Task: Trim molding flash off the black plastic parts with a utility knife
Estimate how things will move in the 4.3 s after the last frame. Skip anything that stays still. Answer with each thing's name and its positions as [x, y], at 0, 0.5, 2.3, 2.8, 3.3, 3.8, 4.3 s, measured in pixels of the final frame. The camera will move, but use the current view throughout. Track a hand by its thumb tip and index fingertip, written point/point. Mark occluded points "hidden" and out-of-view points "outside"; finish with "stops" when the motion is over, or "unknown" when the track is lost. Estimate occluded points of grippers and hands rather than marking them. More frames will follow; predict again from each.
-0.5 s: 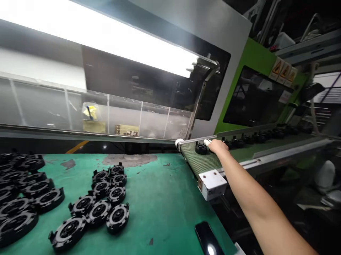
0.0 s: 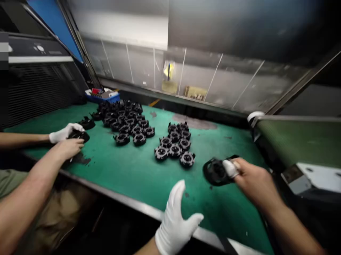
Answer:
black round plastic part: [216, 172] [184, 207] [182, 208] [131, 158] [133, 141] stops
black round plastic part: [233, 166] [202, 200] [202, 200] [202, 200] [202, 200] [205, 197] [205, 197]
slim utility knife: hidden hidden [244, 233] [241, 223] [239, 214] [237, 206] [234, 206]
left hand: [192, 211]/[182, 186] [192, 221]/[179, 188] [192, 221]/[176, 185] [141, 161]/[125, 150] [189, 196]/[180, 169] [213, 210]/[206, 181] [213, 211]/[207, 181]

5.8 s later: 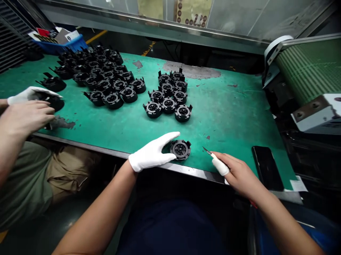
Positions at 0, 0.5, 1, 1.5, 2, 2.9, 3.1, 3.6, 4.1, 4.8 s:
black round plastic part: [180, 149] [181, 150] [181, 152] [179, 153] [173, 153] [176, 152] stops
slim utility knife: [213, 156] [200, 149] [199, 150] [198, 151] [202, 151] [189, 160] stops
left hand: [177, 157]/[180, 133] [192, 160]/[176, 133] [186, 159]/[179, 136] [182, 161]/[182, 137] [174, 161]/[173, 135] [187, 163]/[179, 138] stops
right hand: [219, 163]/[209, 154] [205, 152]/[199, 148] unknown

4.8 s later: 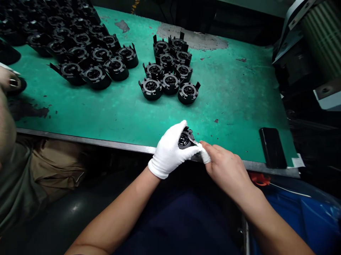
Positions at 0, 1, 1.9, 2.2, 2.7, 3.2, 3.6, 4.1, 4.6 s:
right hand: [213, 157]/[201, 143] [204, 151]/[196, 146] [203, 147]/[196, 143] [205, 146]/[198, 143] [209, 146]/[201, 141] [203, 158]/[197, 156] [204, 157]/[197, 156] [211, 151]/[205, 152] [220, 154]/[209, 154]

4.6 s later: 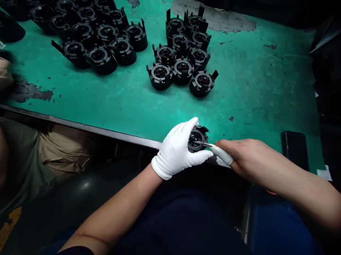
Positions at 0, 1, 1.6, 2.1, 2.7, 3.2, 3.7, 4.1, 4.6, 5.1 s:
black round plastic part: [197, 140] [196, 138] [198, 140] [201, 139] [200, 138] [200, 140] [203, 136] [202, 135] [203, 138] [202, 138]
slim utility knife: [210, 146] [214, 146] [208, 151] [215, 124] [214, 151] [211, 152] [223, 130] [220, 143] [219, 150] [215, 141]
left hand: [212, 156]/[199, 119] [213, 156]/[200, 120] [213, 155]/[199, 121] [215, 173]/[191, 138] [213, 156]/[201, 123] [217, 156]/[199, 124] [211, 169]/[191, 133] [213, 154]/[203, 118] [218, 153]/[201, 123] [218, 153]/[200, 123]
right hand: [233, 157]/[219, 156] [231, 155]/[214, 147] [223, 163]/[210, 153] [218, 137]/[209, 128] [229, 160]/[215, 148] [220, 163]/[207, 155] [229, 140]/[218, 130] [232, 155]/[218, 142] [225, 160]/[214, 148] [223, 148]/[217, 140]

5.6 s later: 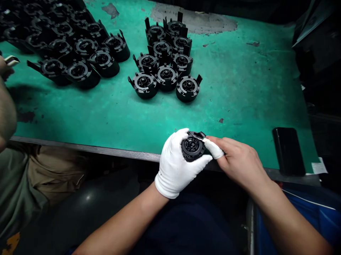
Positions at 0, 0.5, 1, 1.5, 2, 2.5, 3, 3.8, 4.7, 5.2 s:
black round plastic part: [192, 147] [194, 147] [188, 146] [189, 144] [191, 150] [192, 148] [188, 147] [181, 146] [180, 147] [184, 148]
slim utility knife: [204, 140] [213, 152] [213, 152] [208, 147] [213, 161] [206, 161] [206, 157] [230, 150] [199, 145] [200, 145]
left hand: [210, 157]/[189, 134] [214, 157]/[191, 138] [198, 166]/[194, 127] [199, 165]/[198, 129] [211, 165]/[190, 132] [210, 166]/[188, 133] unknown
right hand: [213, 147]/[207, 140] [223, 162]/[216, 152] [226, 158]/[214, 151] [220, 152]/[210, 145] [226, 171]/[213, 157] [220, 170]/[205, 158] [221, 168]/[204, 155] [241, 164]/[224, 152] [209, 152]/[200, 144] [206, 151]/[201, 143]

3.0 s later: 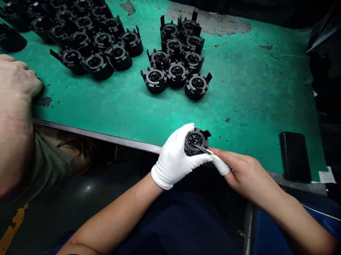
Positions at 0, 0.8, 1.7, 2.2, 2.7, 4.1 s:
black round plastic part: [194, 139] [187, 137] [186, 139] [189, 141] stops
slim utility knife: [209, 152] [235, 147] [204, 140] [205, 140] [203, 139] [203, 150]
right hand: [224, 164]/[208, 151] [245, 161]/[228, 148] [214, 148]/[205, 140] [210, 146]/[206, 139] [208, 146]/[205, 138] [216, 154]/[204, 153]

